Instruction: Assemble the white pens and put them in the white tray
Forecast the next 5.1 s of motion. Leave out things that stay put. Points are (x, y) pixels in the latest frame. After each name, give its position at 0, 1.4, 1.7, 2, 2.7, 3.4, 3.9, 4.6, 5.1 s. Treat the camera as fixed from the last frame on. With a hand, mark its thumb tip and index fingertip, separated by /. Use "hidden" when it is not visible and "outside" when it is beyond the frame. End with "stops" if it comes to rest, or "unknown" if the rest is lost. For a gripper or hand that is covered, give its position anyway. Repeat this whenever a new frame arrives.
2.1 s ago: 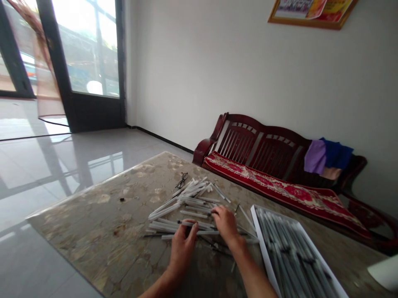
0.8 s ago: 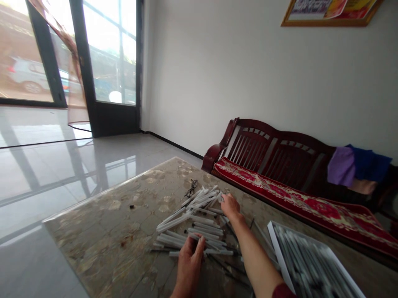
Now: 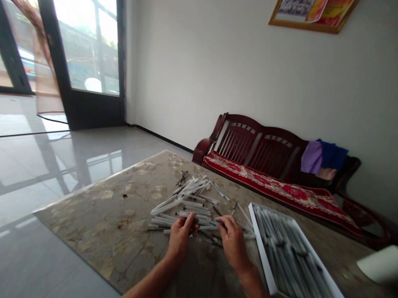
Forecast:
white pen: (194, 216) (299, 256) (306, 259) (302, 261) hidden hidden hidden hidden hidden
white pen: hidden hidden hidden hidden hidden (187, 233) (180, 228) stops
left hand: (195, 214)/(194, 217) (215, 254)/(215, 250) (212, 252)/(214, 252) (211, 251)/(212, 253) (206, 269)/(211, 273) (197, 234)/(197, 241) (185, 224)/(182, 226) stops
right hand: (220, 224)/(215, 221) (305, 241)/(303, 234) (314, 255)/(310, 243) (309, 265)/(303, 247) (216, 229)/(212, 226) (204, 253)/(199, 246) (212, 237)/(208, 238) (216, 229)/(212, 230) (218, 223)/(216, 222)

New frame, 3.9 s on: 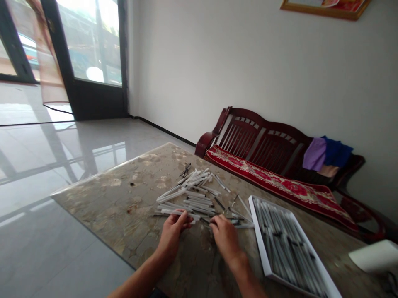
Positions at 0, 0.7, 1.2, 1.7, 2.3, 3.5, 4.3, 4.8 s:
white pen: (183, 214) (178, 212) (181, 213) (180, 212) (192, 216) (194, 216) (211, 213) (214, 215)
pen refill with black tip: hidden (214, 213) (216, 212) (214, 216) (250, 281) (215, 219) hidden hidden
left hand: (188, 211)/(185, 213) (189, 210)/(186, 212) (188, 210)/(186, 211) (185, 211)/(184, 210) (197, 216)/(194, 215) (200, 217)/(197, 216) (213, 209)/(209, 209) (216, 213)/(212, 210)
right hand: (213, 224)/(209, 225) (217, 217)/(214, 218) (219, 211)/(217, 211) (215, 224)/(215, 215) (248, 284)/(244, 284) (213, 221)/(212, 219) (223, 215)/(219, 220) (225, 217)/(220, 226)

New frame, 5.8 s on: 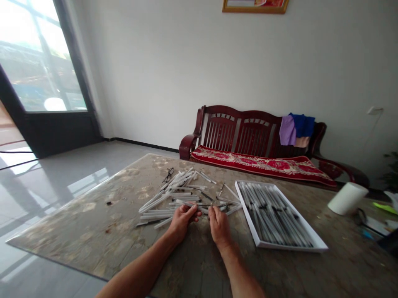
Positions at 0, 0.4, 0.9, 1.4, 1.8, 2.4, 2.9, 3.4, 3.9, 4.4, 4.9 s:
white tray: (275, 215) (275, 215) (275, 215) (275, 215) (278, 215) (301, 226) stops
pile of white pen barrels: (175, 196) (175, 196) (175, 196) (175, 196) (180, 198) (189, 200) (199, 200) (204, 213) (205, 213) (218, 204) (216, 201)
white pen: (200, 208) (202, 210) (269, 192) hidden hidden hidden hidden hidden hidden hidden hidden
left hand: (199, 206)/(197, 207) (198, 207)/(196, 206) (206, 215)/(206, 214) (181, 197)/(181, 188) (174, 192)/(176, 183) (190, 180)/(194, 178) (207, 177)/(208, 177) (210, 199)/(214, 184) (185, 243)/(186, 210) (217, 229)/(217, 201) (224, 239)/(225, 243)
right hand: (210, 206)/(207, 218) (209, 205)/(206, 221) (274, 196)/(273, 203) (237, 207)/(232, 196) (253, 219)/(245, 203) (250, 209)/(247, 199) (226, 193)/(224, 185) (239, 212)/(237, 203) (223, 248)/(221, 222) (240, 228)/(238, 213) (241, 222)/(240, 223)

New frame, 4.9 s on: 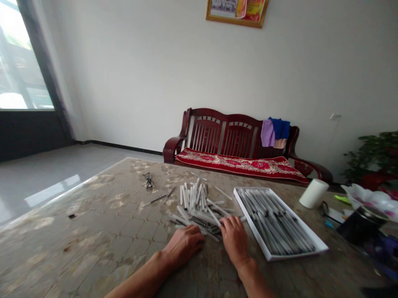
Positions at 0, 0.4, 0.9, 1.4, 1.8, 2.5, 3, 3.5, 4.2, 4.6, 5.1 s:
white pen: hidden (199, 220) (188, 215) (186, 205) (191, 208) (194, 208) (188, 198) (175, 201) (180, 204) (181, 205) (183, 205)
left hand: (203, 243)/(204, 247) (200, 226)/(205, 220) (195, 216)/(195, 217) (189, 203)/(189, 206) (196, 206)/(195, 208) (196, 207)/(196, 208) (182, 202)/(181, 202) (175, 201)/(177, 200) (180, 203)/(181, 204) (185, 204)/(184, 205) (187, 205)/(186, 206)
right hand: (221, 223)/(219, 225) (215, 226)/(213, 227) (215, 234)/(212, 234) (218, 215)/(217, 217) (220, 208)/(220, 208) (216, 209)/(217, 210) (203, 206)/(202, 198) (211, 219)/(207, 213) (224, 219)/(218, 217) (211, 208)/(209, 209) (211, 209)/(209, 207)

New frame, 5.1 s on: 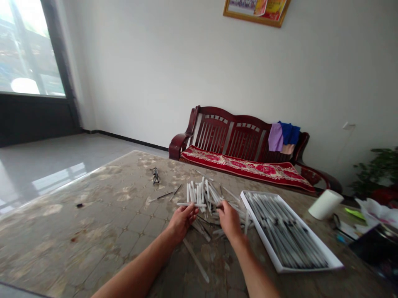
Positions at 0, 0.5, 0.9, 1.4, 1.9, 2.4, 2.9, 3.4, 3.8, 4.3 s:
white pen: (191, 204) (199, 208) (200, 209) (201, 208) (202, 208) (203, 210) (203, 210) (204, 211) (200, 211) (188, 198)
left hand: (195, 204)/(194, 206) (202, 207)/(199, 207) (203, 208)/(200, 208) (204, 208)/(201, 208) (204, 207)/(201, 208) (205, 209)/(202, 208) (204, 209)/(202, 209) (205, 208)/(203, 211) (199, 214)/(202, 211) (192, 196)/(193, 199)
right hand: (219, 211)/(217, 209) (215, 213)/(215, 212) (215, 214)/(213, 212) (217, 211)/(213, 218) (215, 211)/(212, 216) (217, 211)/(214, 223) (214, 212)/(212, 219) (216, 210)/(212, 225) (212, 216)/(211, 224) (211, 229)/(209, 230)

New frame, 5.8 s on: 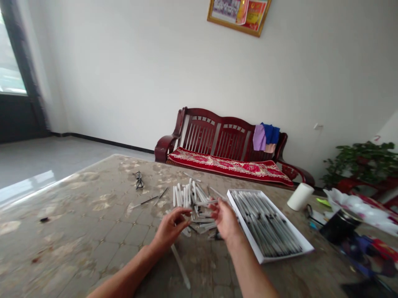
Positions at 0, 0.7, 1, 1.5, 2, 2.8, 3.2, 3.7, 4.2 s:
white pen: (208, 204) (250, 206) hidden hidden hidden hidden hidden hidden hidden
white pen barrel: (181, 267) (185, 251) (187, 227) hidden hidden hidden hidden hidden hidden
white pen: hidden hidden hidden (188, 223) (169, 207) (177, 208) (181, 210) (176, 201) (175, 205)
left hand: (192, 221)/(192, 214) (178, 248)/(183, 247) (183, 228)/(187, 226) (198, 231)/(199, 228) (181, 204)/(179, 211) (185, 206)/(182, 210) (187, 209)/(184, 210) (172, 205)/(173, 203) (180, 203)/(180, 206)
right hand: (218, 197)/(215, 200) (244, 201)/(242, 199) (238, 220)/(231, 222) (197, 223)/(193, 220) (203, 221)/(201, 223) (204, 208)/(204, 208) (198, 210)/(199, 210) (208, 208)/(205, 206) (203, 212)/(201, 211)

